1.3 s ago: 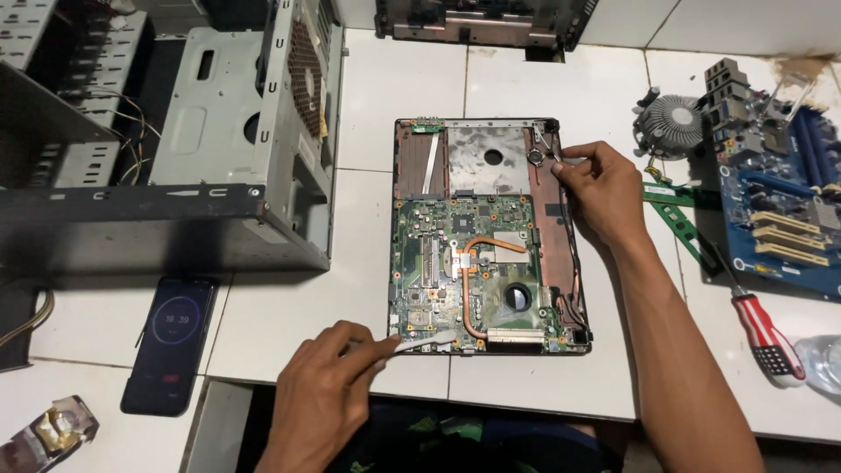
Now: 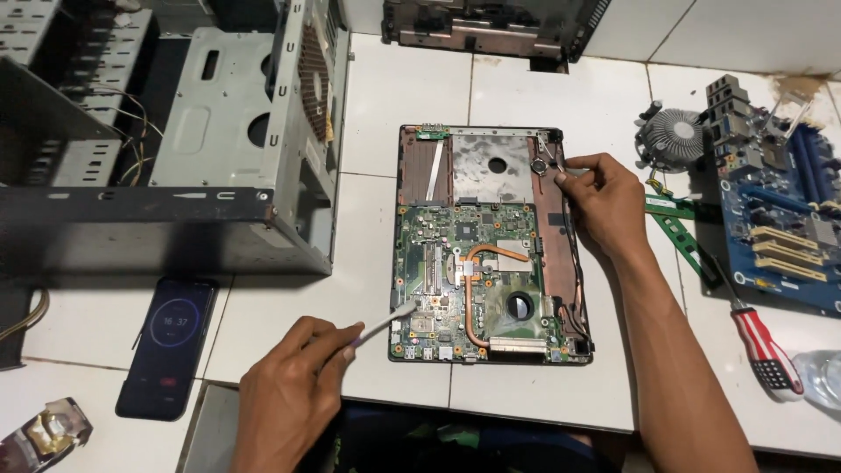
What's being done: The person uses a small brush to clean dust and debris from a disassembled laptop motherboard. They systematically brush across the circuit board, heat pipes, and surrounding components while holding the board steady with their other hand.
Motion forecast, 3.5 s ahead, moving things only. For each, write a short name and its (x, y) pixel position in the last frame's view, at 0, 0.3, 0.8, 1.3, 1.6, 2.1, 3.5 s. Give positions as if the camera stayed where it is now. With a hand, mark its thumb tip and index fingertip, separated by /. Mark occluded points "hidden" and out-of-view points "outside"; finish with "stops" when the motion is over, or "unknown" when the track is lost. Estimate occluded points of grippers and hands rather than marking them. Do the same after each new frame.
small white toothbrush: (373, 328) (386, 304) (392, 242) (426, 238) (425, 230) (406, 226) (526, 288)
left hand: (345, 351)/(359, 330) (357, 324)/(373, 304) (371, 276)/(376, 256) (401, 265)/(416, 248) (402, 260)/(416, 242) (386, 262)/(394, 247) (497, 303)/(516, 290)

